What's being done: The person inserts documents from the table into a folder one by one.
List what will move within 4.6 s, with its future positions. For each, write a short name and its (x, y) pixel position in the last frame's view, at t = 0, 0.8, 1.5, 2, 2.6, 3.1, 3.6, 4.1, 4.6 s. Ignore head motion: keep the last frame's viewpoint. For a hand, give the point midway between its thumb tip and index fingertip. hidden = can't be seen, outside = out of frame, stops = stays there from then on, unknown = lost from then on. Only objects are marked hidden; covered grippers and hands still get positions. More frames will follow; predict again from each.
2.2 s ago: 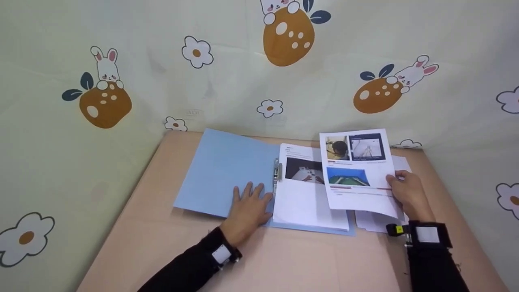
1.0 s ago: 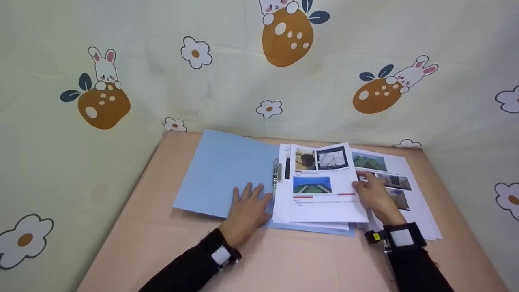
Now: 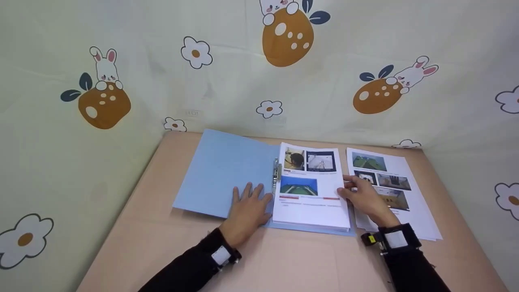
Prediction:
right hand: (337, 186) (336, 186) (346, 180) (373, 184) (395, 197) stops

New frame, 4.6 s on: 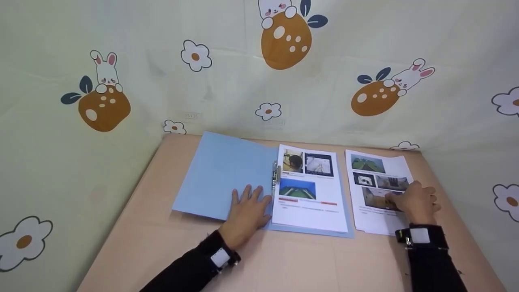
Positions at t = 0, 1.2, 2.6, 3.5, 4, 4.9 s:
printed sheet with four photos: (385, 193) (385, 193) (377, 193) (388, 185) (384, 176) (340, 181)
right hand: (397, 197) (397, 197) (408, 196) (424, 183) (417, 180) (372, 180)

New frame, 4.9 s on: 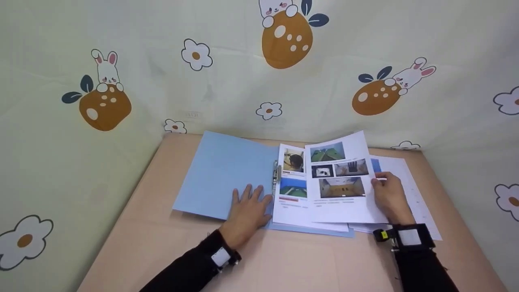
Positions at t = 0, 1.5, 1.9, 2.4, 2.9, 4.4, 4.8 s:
printed sheet with four photos: (341, 180) (310, 185) stops
right hand: (372, 179) (337, 185) (338, 189) (353, 185) (377, 192) (405, 192) (411, 187)

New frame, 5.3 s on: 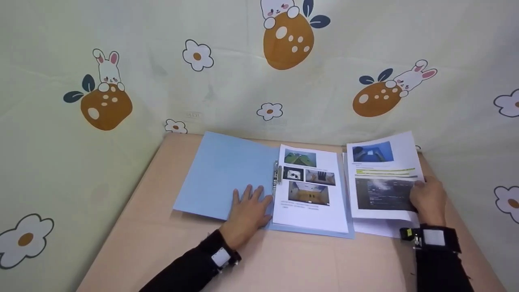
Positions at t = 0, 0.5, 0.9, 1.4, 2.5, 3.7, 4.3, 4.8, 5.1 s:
printed sheet with yellow highlighted lines: (384, 177) (375, 174) (362, 176) (346, 178) (319, 182) (311, 183) stops
right hand: (419, 183) (406, 181) (392, 181) (374, 181) (346, 179) (337, 181) (338, 183) (340, 183) (353, 180)

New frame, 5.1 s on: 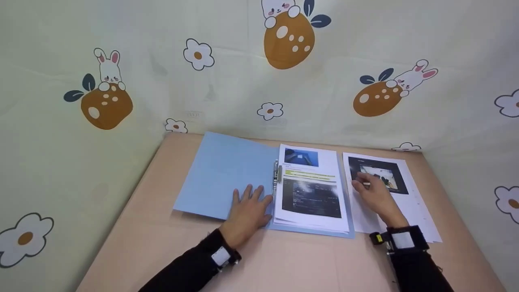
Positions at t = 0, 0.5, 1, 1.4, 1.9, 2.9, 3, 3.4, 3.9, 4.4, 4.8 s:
printed sheet with black-framed gloves photo: (384, 194) (384, 194) (384, 194) (384, 194) (384, 194) (383, 194) (383, 194) (384, 191) (387, 184) (384, 177) (369, 174)
right hand: (353, 180) (379, 186) (394, 196) (395, 201) (400, 203) (400, 202) (402, 202) (412, 194) (418, 190) (413, 184) (399, 182)

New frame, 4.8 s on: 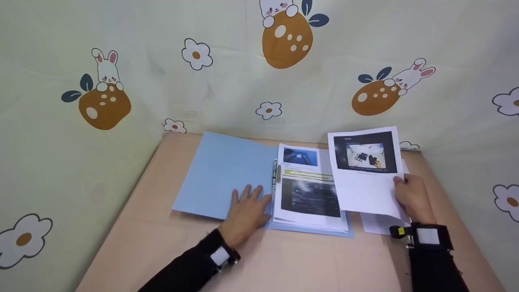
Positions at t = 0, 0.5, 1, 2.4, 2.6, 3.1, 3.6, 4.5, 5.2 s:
printed sheet with black-framed gloves photo: (367, 173) (347, 178) (332, 180) (313, 182) stops
right hand: (398, 180) (380, 179) (361, 178) (339, 179) (337, 179) (336, 183) (337, 184) (335, 187) (353, 183)

